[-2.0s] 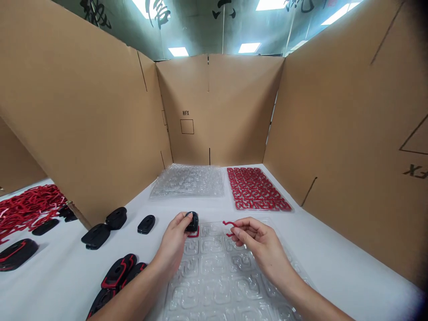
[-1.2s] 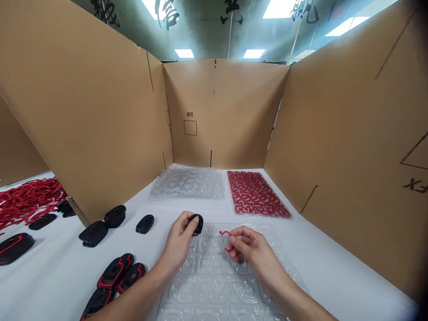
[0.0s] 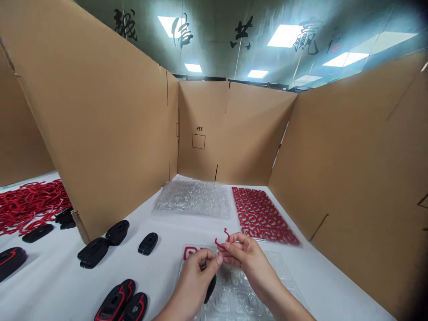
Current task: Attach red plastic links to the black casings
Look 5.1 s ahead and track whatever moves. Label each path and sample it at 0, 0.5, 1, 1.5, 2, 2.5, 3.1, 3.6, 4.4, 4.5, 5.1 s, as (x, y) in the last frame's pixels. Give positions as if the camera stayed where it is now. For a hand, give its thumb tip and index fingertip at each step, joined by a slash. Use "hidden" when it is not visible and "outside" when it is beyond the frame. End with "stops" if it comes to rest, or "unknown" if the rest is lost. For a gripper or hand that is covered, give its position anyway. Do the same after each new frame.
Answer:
black plastic casing: (210, 287) (205, 275) (201, 274) (202, 274) (198, 251) (208, 260) (218, 261) (215, 263) (155, 236) (156, 236) (155, 239)
red plastic link: (223, 242) (221, 250) (227, 246) (215, 258) (219, 261) hidden hidden hidden (219, 262) stops
left hand: (224, 257)/(221, 271) (217, 246)/(220, 263) (211, 246)/(211, 246) (211, 247)/(211, 247) (214, 251)/(209, 239) (212, 267)/(212, 236) (222, 272)/(222, 251) (217, 271)/(219, 258) (152, 242)/(157, 230) (152, 242)/(157, 230) (153, 247)/(156, 228)
right hand: (224, 243)/(227, 246) (226, 247)/(222, 246) (227, 246)/(227, 249) (222, 263)/(216, 261) (229, 257)/(216, 250) (224, 262)/(213, 253) (223, 253)/(224, 255) (224, 252)/(224, 260) (223, 255)/(223, 266) stops

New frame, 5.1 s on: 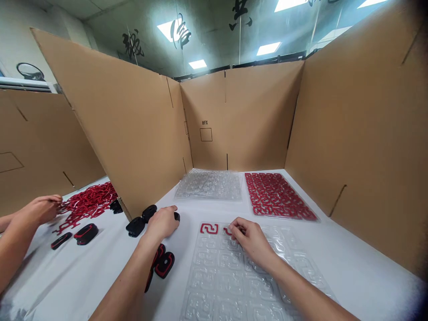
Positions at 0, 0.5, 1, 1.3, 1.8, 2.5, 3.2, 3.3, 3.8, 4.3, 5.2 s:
black plastic casing: (157, 257) (157, 257) (157, 257) (157, 257) (163, 252) (162, 256) (212, 219) (222, 211) (226, 216) stops
red plastic link: hidden hidden hidden hidden hidden (163, 261) (216, 219) (225, 213) (228, 220) stops
right hand: (230, 226)/(231, 235) (230, 226)/(230, 235) (229, 227)/(230, 236) (229, 227)/(231, 236) (229, 227)/(230, 236) (230, 227)/(230, 236) (231, 225)/(229, 231) (231, 223)/(228, 221) (232, 220)/(228, 214) (229, 228)/(228, 214) (228, 224)/(230, 229)

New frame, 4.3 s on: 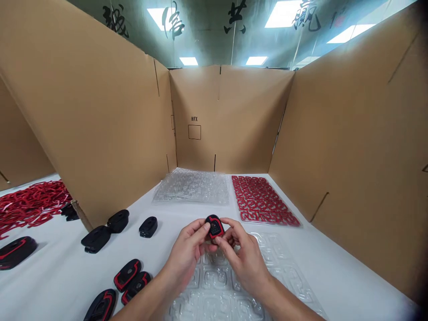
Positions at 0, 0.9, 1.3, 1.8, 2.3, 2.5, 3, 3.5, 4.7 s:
black plastic casing: (214, 226) (214, 223) (215, 224) (213, 225) (211, 227) (215, 231) (212, 241) (211, 237) (211, 228)
red plastic link: (217, 232) (219, 228) (219, 228) (221, 228) (219, 227) (224, 231) (225, 234) (225, 233) (223, 223)
left hand: (214, 224)/(217, 225) (215, 225)/(218, 226) (217, 227)/(220, 227) (215, 227)/(218, 226) (217, 232)/(215, 232) (218, 239)/(212, 237) (222, 245)/(218, 232) (219, 244)/(222, 227) (216, 233)/(219, 218)
right hand: (218, 239)/(217, 222) (217, 235)/(219, 240) (222, 229)/(222, 241) (223, 228)/(222, 241) (225, 235)/(221, 239) (228, 236)/(222, 238) (229, 237)/(220, 238) (228, 236)/(217, 233) (230, 222)/(225, 221)

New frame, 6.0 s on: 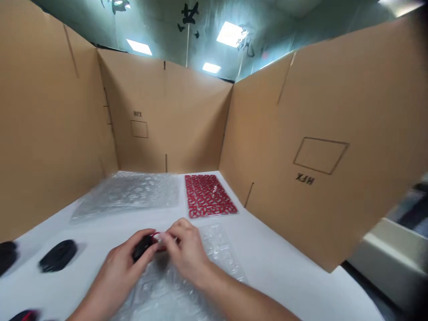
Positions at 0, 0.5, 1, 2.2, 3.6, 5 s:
black plastic casing: (143, 246) (142, 244) (151, 236) (147, 229) (151, 236) (150, 227)
red plastic link: (158, 235) (159, 232) (167, 225) (164, 222) (163, 226) (163, 221)
left hand: (160, 246)/(158, 237) (158, 230)/(162, 236) (160, 240)/(166, 228) (153, 234)/(159, 221) (158, 241)/(162, 223) (151, 228)/(158, 226)
right hand: (162, 234)/(160, 242) (156, 238)/(153, 233) (167, 225)/(165, 236) (164, 223)/(165, 228) (163, 230)/(160, 226) (167, 220)/(160, 232)

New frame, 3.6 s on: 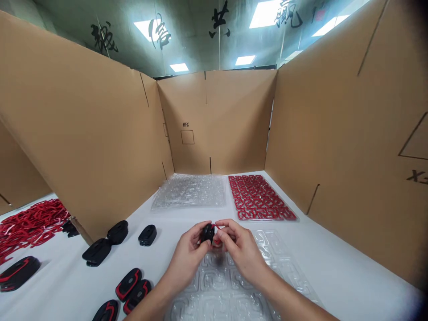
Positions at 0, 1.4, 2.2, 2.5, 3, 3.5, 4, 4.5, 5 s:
red plastic link: (217, 227) (217, 222) (212, 239) (211, 235) (215, 231) (214, 230) (217, 233) (218, 231) (218, 239)
left hand: (214, 241)/(215, 223) (208, 227)/(212, 226) (214, 234)/(213, 240) (208, 230)/(212, 227) (210, 230)/(212, 228) (207, 227)/(209, 231) (211, 232)/(210, 230) (212, 236)/(213, 235) (213, 235)/(215, 234)
right hand: (218, 230)/(214, 227) (221, 222)/(214, 232) (210, 248)/(209, 260) (214, 241)/(212, 251) (219, 234)/(213, 243) (218, 226)/(216, 227) (220, 227)/(219, 230) (217, 227)/(222, 234) (217, 230)/(215, 234)

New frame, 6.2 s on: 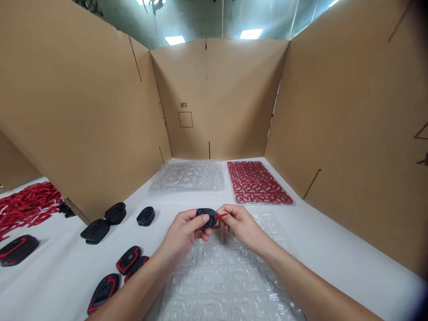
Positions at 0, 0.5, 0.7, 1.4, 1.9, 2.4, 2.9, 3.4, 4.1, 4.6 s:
left hand: (213, 216)/(215, 218) (211, 214)/(213, 217) (212, 215)/(214, 217) (212, 216)/(214, 218) (212, 216)/(214, 218) (215, 220)/(217, 218) (211, 217)/(213, 213) (208, 213)/(210, 211) stops
right hand: (215, 211)/(220, 222) (219, 212)/(218, 223) (219, 212)/(217, 222) (220, 213)/(218, 222) (221, 212)/(218, 220) (220, 210)/(219, 220) (220, 210)/(218, 220) (217, 211)/(214, 215) (216, 214)/(218, 226) (216, 213)/(219, 225)

